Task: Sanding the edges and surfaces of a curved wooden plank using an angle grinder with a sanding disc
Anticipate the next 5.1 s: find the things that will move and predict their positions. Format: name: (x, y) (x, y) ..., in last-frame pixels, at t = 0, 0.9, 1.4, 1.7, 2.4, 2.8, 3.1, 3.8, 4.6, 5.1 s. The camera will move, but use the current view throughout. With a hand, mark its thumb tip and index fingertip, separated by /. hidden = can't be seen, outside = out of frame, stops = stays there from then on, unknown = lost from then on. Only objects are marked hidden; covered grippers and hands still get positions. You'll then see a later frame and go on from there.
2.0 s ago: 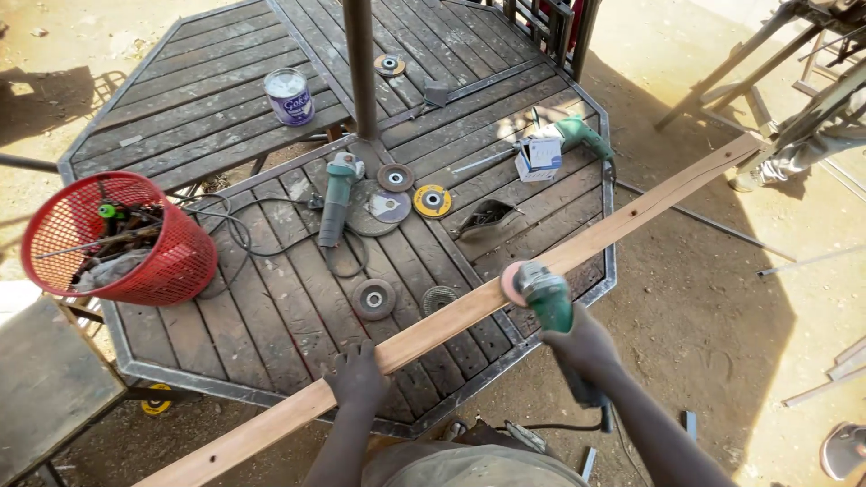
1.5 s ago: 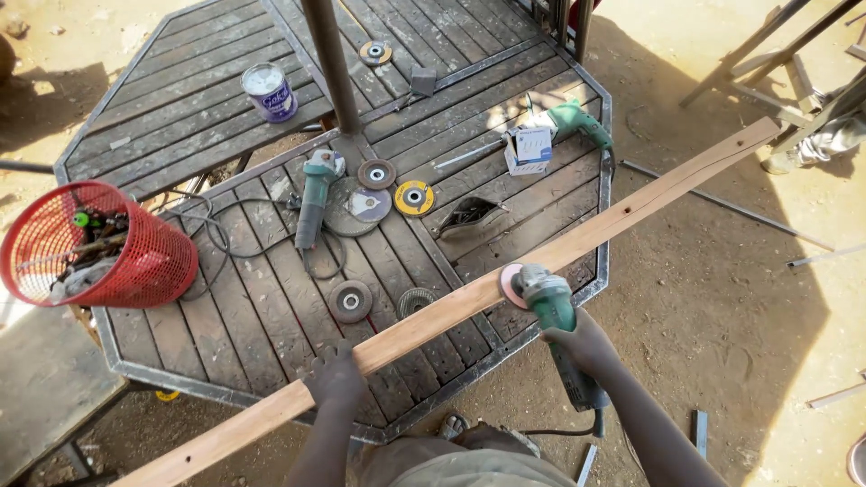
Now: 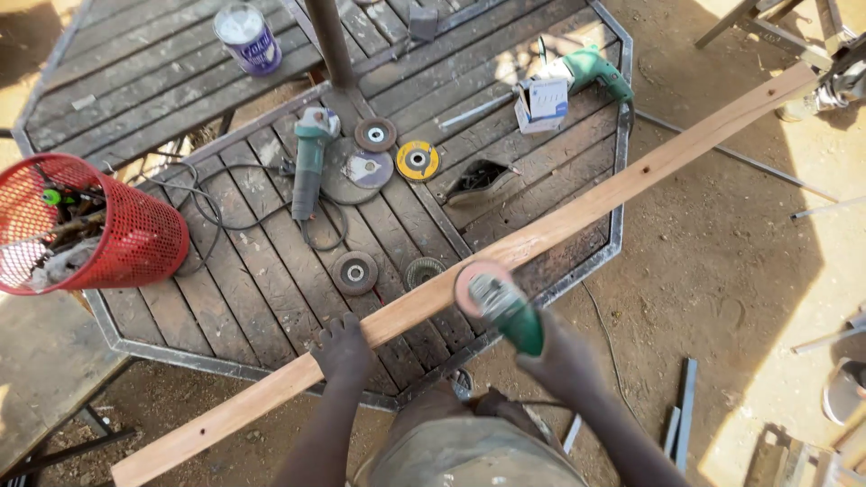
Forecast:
long curved wooden plank: (460, 280) (496, 263) (518, 251) (521, 248) (523, 248) (523, 248) (521, 252) (518, 251) (494, 270) (511, 256)
green angle grinder with pink sanding disc: (521, 326) (627, 236) (740, 180) (676, 208) (718, 177) (702, 159) (846, 55) (692, 188) (591, 270) (581, 282)
left hand: (365, 351)/(350, 322) (457, 301)/(437, 274) (481, 280)/(473, 257) (483, 279)/(473, 255) (484, 281)/(475, 255) (484, 282)/(476, 256) (483, 292)/(469, 252) (475, 282)/(468, 257) (459, 303)/(445, 277) (462, 308)/(445, 279)
right hand: (516, 365)/(532, 321) (620, 258)/(636, 231) (717, 196)/(752, 183) (674, 229)/(692, 204) (705, 202)/(729, 181) (709, 187)/(711, 152) (829, 93)/(848, 44) (681, 211)/(702, 185) (594, 291)/(587, 267) (579, 301)/(579, 284)

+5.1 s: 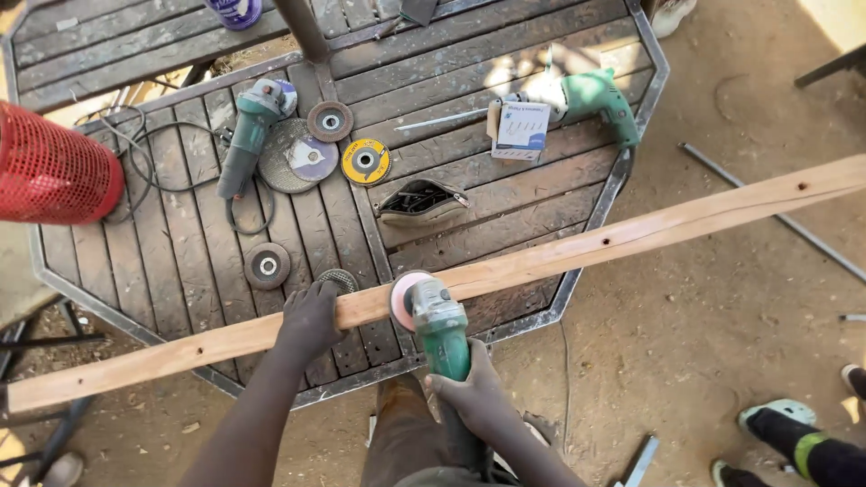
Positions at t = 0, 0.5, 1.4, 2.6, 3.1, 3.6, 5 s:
long curved wooden plank: (419, 292) (438, 285) (433, 287) (386, 295) (357, 306) (333, 312) (437, 286)
green angle grinder with pink sanding disc: (448, 356) (449, 341) (492, 345) (479, 368) (442, 360) (356, 354) (667, 289)
left hand: (344, 335)/(336, 300) (339, 336)/(330, 306) (342, 335)/(328, 300) (337, 328)/(332, 295) (297, 340)/(291, 298) (296, 340)/(288, 303) (420, 302)/(426, 271)
right hand: (428, 380)/(451, 355) (421, 357)/(450, 344) (470, 369)/(492, 348) (454, 390)/(480, 372) (417, 382)/(449, 354) (334, 391)/(372, 347) (646, 310)/(681, 292)

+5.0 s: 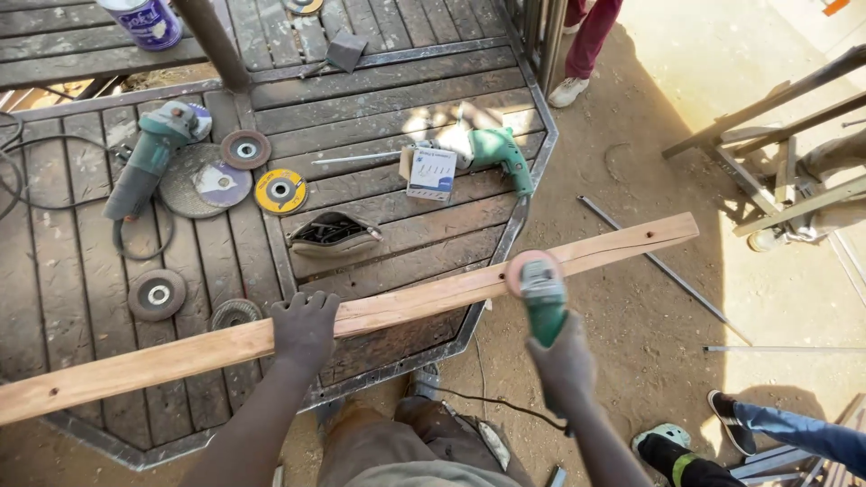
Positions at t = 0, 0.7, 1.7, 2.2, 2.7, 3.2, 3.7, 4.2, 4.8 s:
long curved wooden plank: (346, 318) (344, 320) (397, 307) (399, 305) (397, 307) (401, 303) (400, 306) (379, 316) (362, 316)
green angle grinder with pink sanding disc: (547, 321) (610, 309) (724, 260) (636, 287) (728, 264) (654, 300) (746, 269) (569, 313) (657, 273)
left hand: (327, 334)/(335, 302) (325, 329)/(333, 304) (480, 306)/(483, 272) (475, 302)/(482, 270) (479, 304)/(483, 271) (480, 304)/(480, 270) (478, 305)/(480, 271) (406, 322)/(409, 293) (362, 338)/(358, 302)
right hand: (529, 339)/(558, 324) (593, 325)/(625, 312) (701, 273)/(731, 266) (630, 308)/(652, 282) (704, 277)/(738, 271) (641, 316)/(665, 293) (720, 278)/(756, 269) (560, 328)/(588, 310) (631, 283)/(665, 287)

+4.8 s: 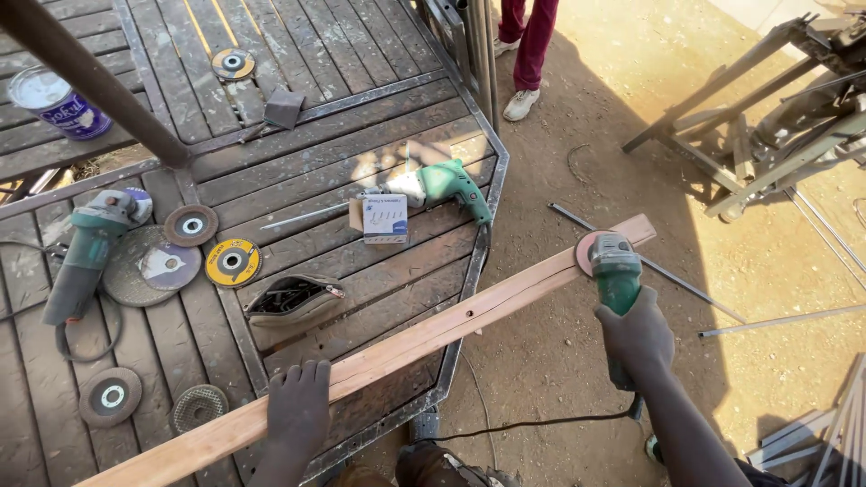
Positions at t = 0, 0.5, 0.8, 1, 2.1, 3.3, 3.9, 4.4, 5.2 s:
long curved wooden plank: (332, 381) (310, 392) (312, 392) (314, 390) (252, 419) (267, 414) (270, 413) (292, 403) (323, 388)
green angle grinder with pink sanding disc: (620, 295) (428, 371) (549, 332) (588, 326) (326, 452) (340, 483) (531, 367) (441, 388) (675, 344)
left hand: (335, 405)/(325, 368) (293, 404)/(298, 381) (294, 404)/(299, 378) (305, 411)/(300, 376) (192, 471)/(179, 433) (192, 475)/(175, 440) (184, 477)/(174, 438) (279, 438)/(268, 389) (275, 419)/(281, 390)
right hand: (596, 310)/(630, 308) (425, 398)/(448, 362) (531, 356)/(560, 343) (562, 342)/(598, 340) (306, 484)/(337, 440) outside/(351, 457) (506, 379)/(542, 380) (431, 416)/(456, 380) (668, 335)/(653, 340)

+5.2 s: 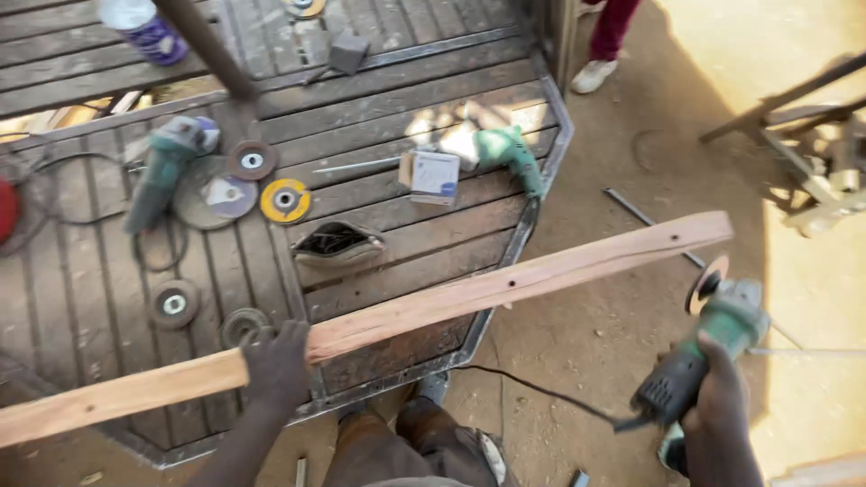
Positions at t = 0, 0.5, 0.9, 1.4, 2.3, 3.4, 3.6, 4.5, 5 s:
long curved wooden plank: (345, 335) (383, 352) (384, 378) (365, 394) outside (124, 455) (118, 456) (193, 396) (152, 411)
green angle grinder with pink sanding disc: (708, 349) (586, 401) (544, 415) outside outside outside outside outside outside
left hand: (298, 357)/(306, 331) (370, 383)/(368, 352) (361, 410)/(355, 371) (242, 463)/(213, 437) outside outside outside outside outside
right hand: (702, 340)/(685, 342) (581, 401)/(569, 398) (541, 414)/(519, 418) outside outside outside outside outside outside

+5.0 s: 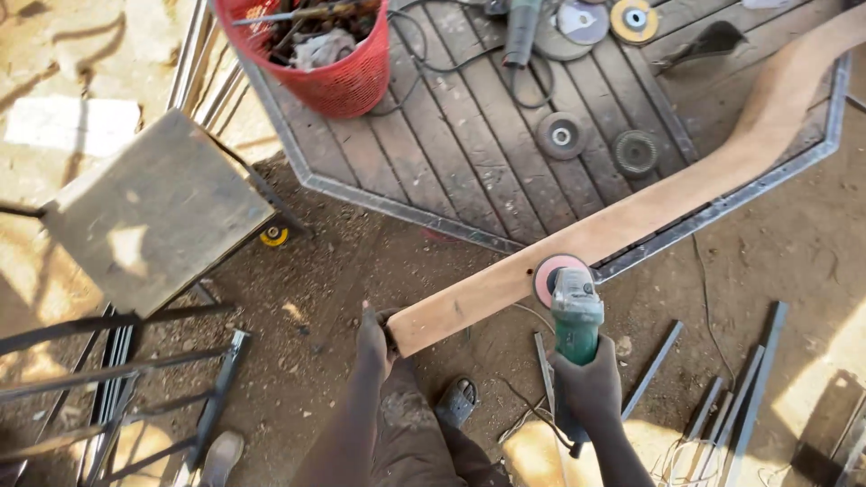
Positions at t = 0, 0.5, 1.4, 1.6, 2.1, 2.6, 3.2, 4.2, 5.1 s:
long curved wooden plank: (748, 156) (737, 161) (720, 168) (719, 168) (728, 167) (733, 155) (726, 119) (779, 130) (782, 129)
green angle grinder with pink sanding disc: (576, 341) (459, 384) (451, 374) (492, 363) (466, 394) (582, 323) (550, 256) (667, 218) (696, 224)
left hand: (365, 305)/(405, 311) (348, 316)/(402, 313) (337, 318)/(395, 316) (336, 317)/(394, 315) (332, 315)/(395, 314) (348, 285)/(388, 294) (371, 241)/(357, 239) (373, 234)/(364, 251) (465, 252)/(459, 239)
right hand: (551, 357)/(582, 348) (454, 412)/(474, 371) (448, 404)/(468, 361) (475, 394)/(501, 370) (463, 421)/(481, 375) (556, 341)/(588, 331) (528, 282)/(548, 270) (642, 234)/(671, 222) (689, 250)/(701, 237)

